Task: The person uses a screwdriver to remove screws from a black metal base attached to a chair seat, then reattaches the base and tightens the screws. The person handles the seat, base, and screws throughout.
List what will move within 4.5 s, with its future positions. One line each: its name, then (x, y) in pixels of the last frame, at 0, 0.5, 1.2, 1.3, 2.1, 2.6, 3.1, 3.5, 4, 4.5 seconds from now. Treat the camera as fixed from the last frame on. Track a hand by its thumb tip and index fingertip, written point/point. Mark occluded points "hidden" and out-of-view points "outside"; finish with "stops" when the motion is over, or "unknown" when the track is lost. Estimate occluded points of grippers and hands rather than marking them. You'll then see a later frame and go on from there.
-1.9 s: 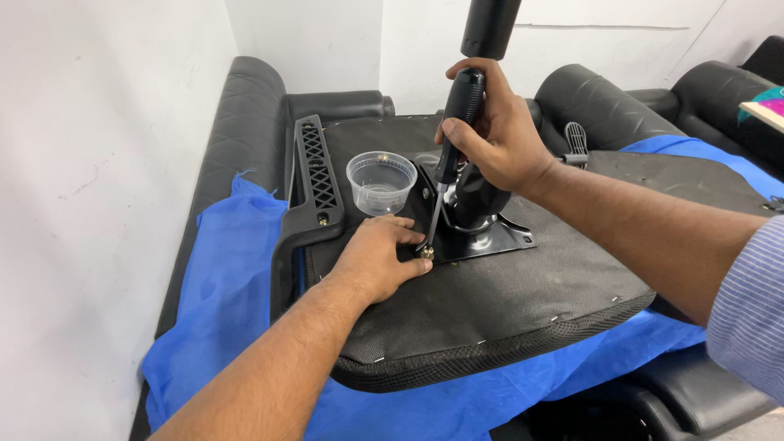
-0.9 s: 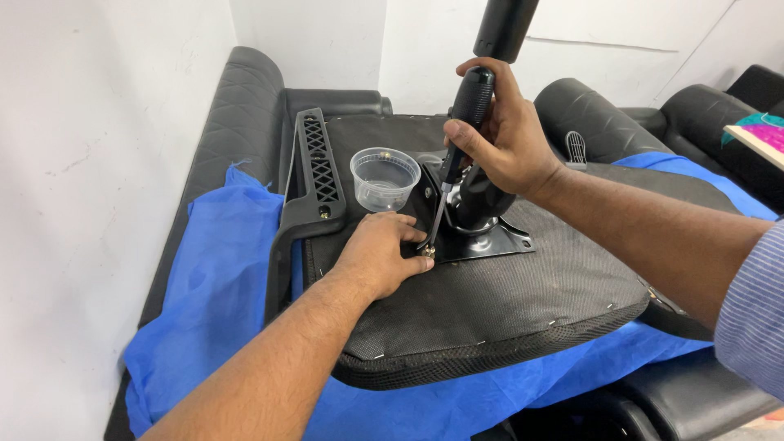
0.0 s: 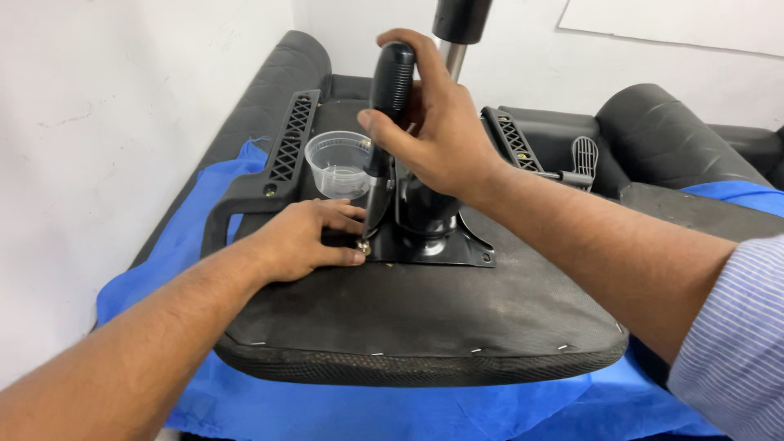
black-handled screwdriver: (381, 142) (367, 148) (393, 142) (400, 148) (390, 151) (379, 167) (386, 163) (387, 163) (388, 161) (381, 158)
left hand: (357, 264)/(365, 235) (352, 257)/(350, 230) (373, 262)/(369, 236) (380, 264)/(375, 236) (369, 260)/(363, 236) (362, 264)/(352, 240) (369, 265)/(354, 243) (374, 268)/(361, 234) (379, 268)/(366, 230) (376, 261)/(356, 231)
right hand: (369, 121)/(386, 42) (355, 113)/(354, 72) (395, 105)/(401, 63) (398, 105)/(412, 75) (384, 116)/(395, 61) (361, 133)/(358, 88) (380, 118)/(372, 72) (385, 112)/(380, 76) (388, 115)/(393, 78) (371, 118)/(374, 66)

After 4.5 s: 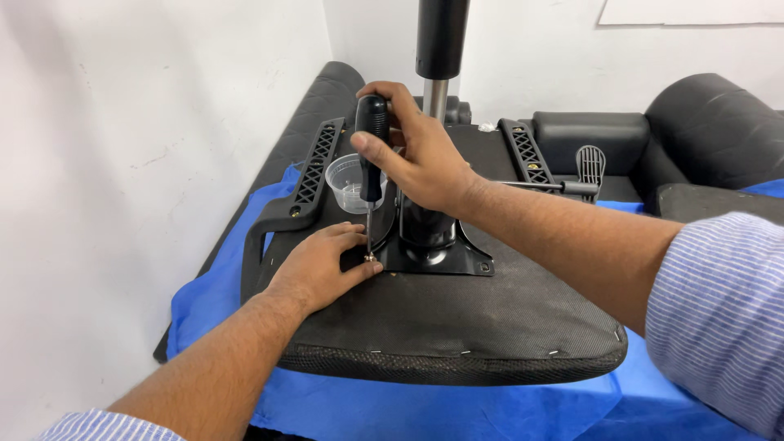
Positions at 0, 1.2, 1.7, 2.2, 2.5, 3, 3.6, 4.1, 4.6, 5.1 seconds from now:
left hand: (379, 267)/(364, 240) (371, 270)/(359, 260) (375, 270)/(364, 254) (375, 276)/(368, 248) (376, 277)/(367, 248) stops
right hand: (358, 141)/(361, 96) (371, 152)/(367, 111) (365, 149)/(365, 105) (346, 153)/(352, 96) (346, 151)/(361, 97) (347, 154)/(355, 96) (341, 153)/(345, 99) (343, 142)/(351, 106) (351, 150)/(351, 95) (351, 156)/(354, 96)

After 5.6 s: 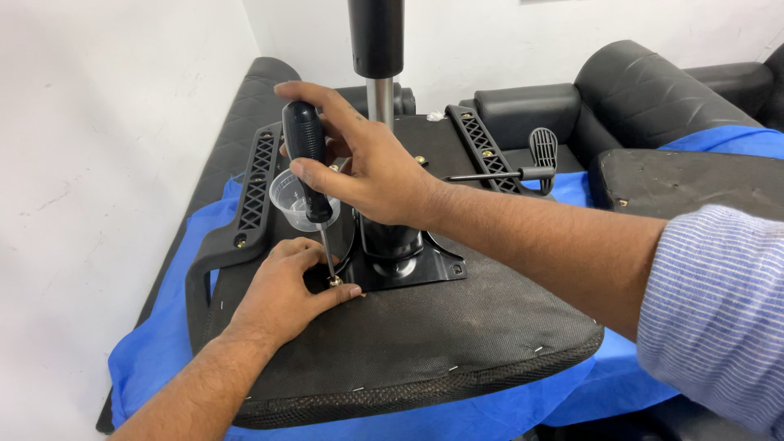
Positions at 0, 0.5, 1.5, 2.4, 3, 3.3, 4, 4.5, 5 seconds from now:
black-handled screwdriver: (315, 192) (314, 196) (337, 199) (319, 213) (336, 200) (336, 195) (383, 245) (364, 292) (311, 328)
small brass screw: (334, 282) (334, 283) (336, 286) (334, 286) (336, 286) (334, 284) (331, 281) (310, 265) (294, 256)
left hand: (356, 293)/(332, 265) (356, 293)/(331, 265) (355, 297)/(330, 267) (358, 295)/(327, 265) (354, 296)/(324, 270) (352, 294)/(327, 278) (349, 293)/(323, 284) (327, 268)/(310, 264) (300, 250)/(298, 244)
right hand: (298, 171)/(283, 89) (292, 175)/(283, 98) (316, 168)/(296, 98) (306, 179)/(293, 109) (322, 156)/(303, 101) (320, 147)/(310, 94) (351, 239)/(371, 182) (365, 298)/(374, 264) (316, 373)/(294, 322)

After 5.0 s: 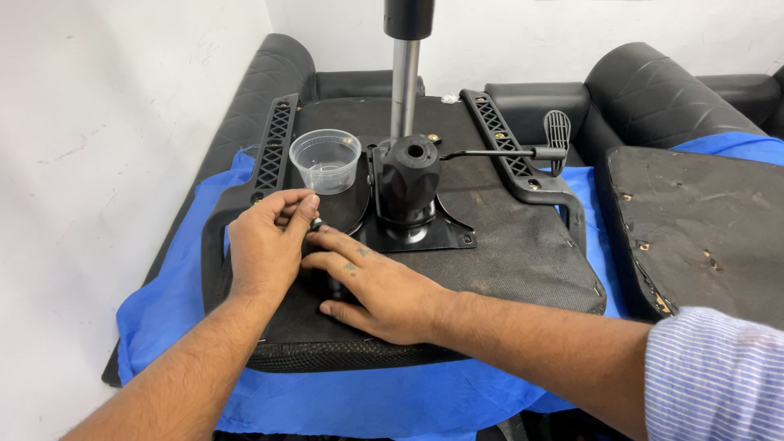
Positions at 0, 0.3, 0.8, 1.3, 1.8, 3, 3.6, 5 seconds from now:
black-handled screwdriver: (331, 251) (322, 255) (322, 255) (322, 255) (322, 255) (322, 255) (322, 255) (309, 241)
small brass screw: (307, 206) (317, 205) (331, 222) (363, 232) (358, 235) (343, 221) (338, 220) hidden
left hand: (314, 200)/(311, 196) (327, 214)/(314, 184) (341, 237)/(326, 201) (349, 239)/(342, 236) (345, 247)/(338, 235) (340, 219)/(342, 219) (337, 223)/(341, 218) (324, 248)/(329, 220)
right hand: (324, 312)/(306, 263) (328, 240)/(331, 196) (336, 226)/(334, 217) (371, 242)/(368, 229) (367, 246)/(361, 230) (348, 230)/(348, 220) (343, 227)/(346, 209) (325, 271)/(342, 226)

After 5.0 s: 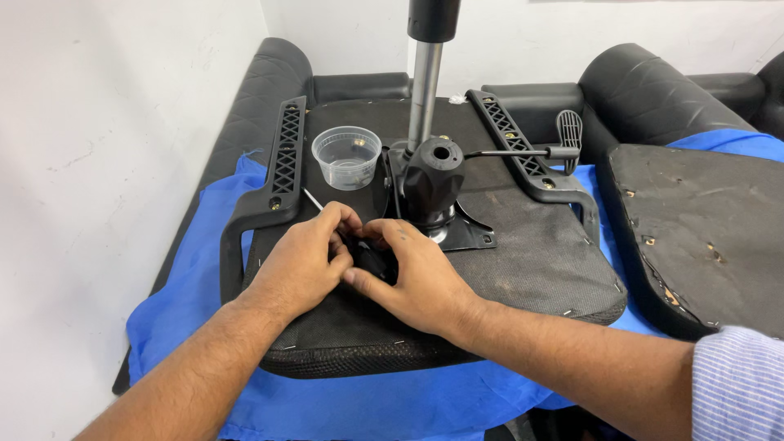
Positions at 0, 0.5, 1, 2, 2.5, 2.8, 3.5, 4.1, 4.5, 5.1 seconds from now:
black-handled screwdriver: (358, 249) (371, 262) (370, 254) (580, 171) (590, 167) (623, 159) (689, 182) (701, 242) (723, 246) (512, 221)
clear plastic cup: (347, 158) (350, 160) (329, 161) (507, 141) (543, 186) (579, 170) (655, 185) (677, 238) (680, 247) (680, 247)
left hand: (350, 255)/(353, 226) (352, 194)/(348, 159) (325, 195)/(318, 187) (480, 185)/(463, 171) (529, 222)/(511, 204) (558, 216)/(531, 163) (623, 226)/(604, 189) (637, 242)/(623, 203) (631, 239)/(615, 206) (490, 192)/(484, 196)
right hand: (354, 277)/(368, 232) (397, 290)/(389, 248) (395, 279)/(398, 257) (563, 176)/(542, 204) (561, 186)/(561, 203) (593, 177)/(593, 192) (667, 196)/(665, 211) (687, 252)/(680, 260) (712, 240)/(711, 254) (540, 236)/(534, 223)

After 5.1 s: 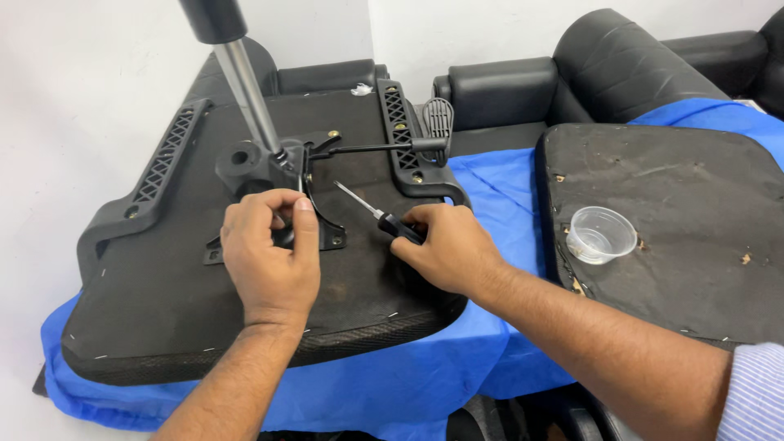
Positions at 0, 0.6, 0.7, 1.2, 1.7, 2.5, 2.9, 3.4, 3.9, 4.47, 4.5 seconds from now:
black-handled screwdriver: (391, 224) (360, 194) (356, 194) (386, 228) stops
black chair seat with metal base and armrests: (277, 223) (277, 223) (277, 223) (277, 223) (277, 223) (277, 223) (277, 223) (277, 223) (275, 235) (300, 215) (302, 213)
left hand: (308, 201)/(302, 206) (217, 179)/(225, 186) (224, 178)/(228, 182) (247, 168)/(245, 167) (201, 169)/(171, 146) (212, 173)/(180, 180) (207, 168)/(208, 199) (208, 179)/(210, 204) (205, 187)/(204, 202) (198, 200)/(197, 217) (197, 201)/(196, 219)
right hand: (401, 241)/(409, 227) (358, 203)/(372, 188) (354, 199)/(363, 181) (244, 222)/(299, 149) (226, 213)/(289, 159) (236, 197)/(289, 162) (243, 193)/(286, 158) (243, 192)/(286, 159) (243, 191)/(284, 157) (271, 176)/(304, 133) (273, 175)/(305, 131)

